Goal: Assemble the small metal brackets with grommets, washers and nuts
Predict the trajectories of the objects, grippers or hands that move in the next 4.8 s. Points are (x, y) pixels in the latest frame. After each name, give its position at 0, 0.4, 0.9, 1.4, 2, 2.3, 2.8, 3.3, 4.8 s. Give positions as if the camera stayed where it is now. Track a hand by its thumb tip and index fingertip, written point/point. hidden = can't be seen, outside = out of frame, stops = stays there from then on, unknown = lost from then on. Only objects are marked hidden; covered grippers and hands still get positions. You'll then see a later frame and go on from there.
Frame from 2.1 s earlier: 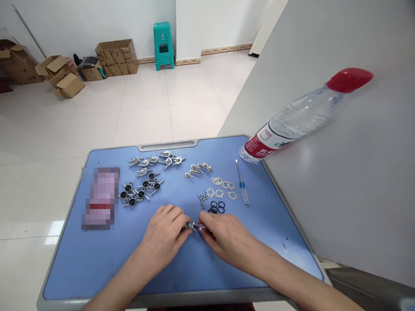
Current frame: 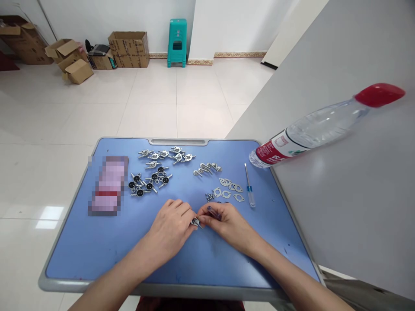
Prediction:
small clear-handled screwdriver: (213, 213) (213, 212) (214, 214) (213, 214) (212, 220) (220, 208) (222, 213) (216, 214) (213, 215)
right hand: (200, 216)/(200, 225) (198, 215)/(202, 220) (200, 214)/(201, 221) (201, 214)/(202, 221) (204, 217)/(202, 225) (211, 206)/(210, 217) (222, 211)/(214, 215) (215, 215)/(207, 218) (217, 218)/(201, 197)

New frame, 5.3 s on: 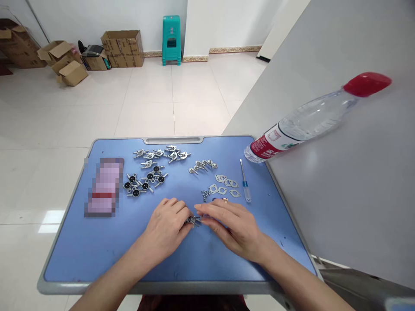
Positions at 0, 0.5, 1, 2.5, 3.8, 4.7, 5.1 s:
small clear-handled screwdriver: (205, 217) (218, 210) (212, 206) hidden hidden hidden hidden
left hand: (190, 219)/(189, 221) (190, 223)/(189, 219) (182, 233)/(193, 213) (192, 222)/(195, 225) (194, 221)/(195, 226) (193, 220)/(195, 225) (193, 222)/(193, 227)
right hand: (206, 219)/(195, 209) (223, 204)/(217, 196) (215, 203)/(204, 195) (206, 227)/(209, 232) (208, 224)/(211, 231) (210, 199)/(206, 201) (204, 218)/(201, 224)

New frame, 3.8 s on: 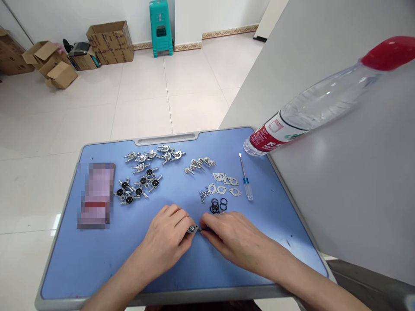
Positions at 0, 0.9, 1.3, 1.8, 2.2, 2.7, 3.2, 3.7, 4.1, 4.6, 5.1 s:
small clear-handled screwdriver: hidden hidden hidden hidden hidden (223, 213) (212, 221) (211, 228) (208, 232) (203, 236) (209, 230)
right hand: (207, 228)/(210, 236) (207, 201)/(204, 203) (201, 224)/(199, 230) (206, 226)/(208, 240) (210, 228)/(197, 223) (216, 216)/(207, 219) (212, 221)/(205, 226) (210, 232)/(200, 238) (207, 234)/(189, 234) (208, 235)/(188, 227) (203, 228)/(199, 227)

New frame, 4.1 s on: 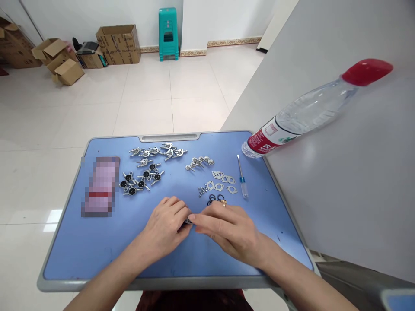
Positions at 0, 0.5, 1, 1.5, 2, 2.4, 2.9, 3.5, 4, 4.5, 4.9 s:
right hand: (205, 221)/(189, 219) (206, 220)/(189, 211) (202, 215)/(198, 214) (203, 215)/(199, 219) (207, 213)/(193, 206) (205, 210)/(198, 212) (206, 214)/(192, 205) (201, 211)/(197, 208) (208, 216)/(193, 212) (205, 211)/(194, 209) (208, 212)/(191, 205)

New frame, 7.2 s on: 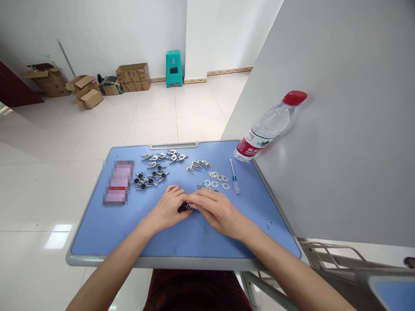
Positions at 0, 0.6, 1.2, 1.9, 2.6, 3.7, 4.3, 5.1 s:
metal valve bracket with lever and cover plate: (188, 206) (187, 207) (189, 206) (188, 206) (184, 207) (181, 193) (180, 165) (178, 164)
small clear-handled screwdriver: (192, 203) (191, 202) (192, 199) (192, 198) (186, 202) (216, 175) stops
left hand: (189, 207)/(188, 210) (190, 207)/(190, 208) (191, 207)/(192, 206) (190, 207)/(190, 207) (188, 206)/(189, 208) (181, 194)/(182, 193) (179, 167)/(180, 166) (140, 194)/(144, 188)
right hand: (197, 203)/(181, 201) (191, 200)/(184, 199) (193, 200)/(185, 202) (195, 200)/(183, 194) (190, 203)/(179, 205) (215, 176)/(213, 169) (214, 176)/(213, 169) (212, 178)/(210, 171)

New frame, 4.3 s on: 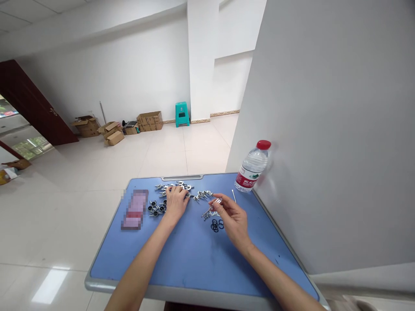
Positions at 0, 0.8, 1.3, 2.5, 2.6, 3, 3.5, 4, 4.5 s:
metal valve bracket with black grommet: (151, 208) (154, 214) (168, 225) (195, 226) (196, 226) (198, 226) (201, 229) stops
small metal lever disc: hidden hidden hidden (198, 197) (198, 197) (198, 197) (196, 197) (202, 225) (204, 227)
left hand: (188, 196)/(189, 195) (154, 219)/(158, 214) (162, 228)/(171, 221) (190, 227)/(194, 226) (191, 227)/(193, 226) (193, 227)/(193, 229) (196, 229)/(195, 232) (194, 229)/(195, 230) (200, 229)/(202, 230)
right hand: (214, 202)/(213, 197) (213, 204)/(212, 199) (215, 202)/(213, 197) (228, 205)/(223, 206) (227, 202)/(223, 203) (200, 201)/(203, 199) (200, 197)/(199, 200) (206, 226)/(206, 230) (207, 229)/(208, 231)

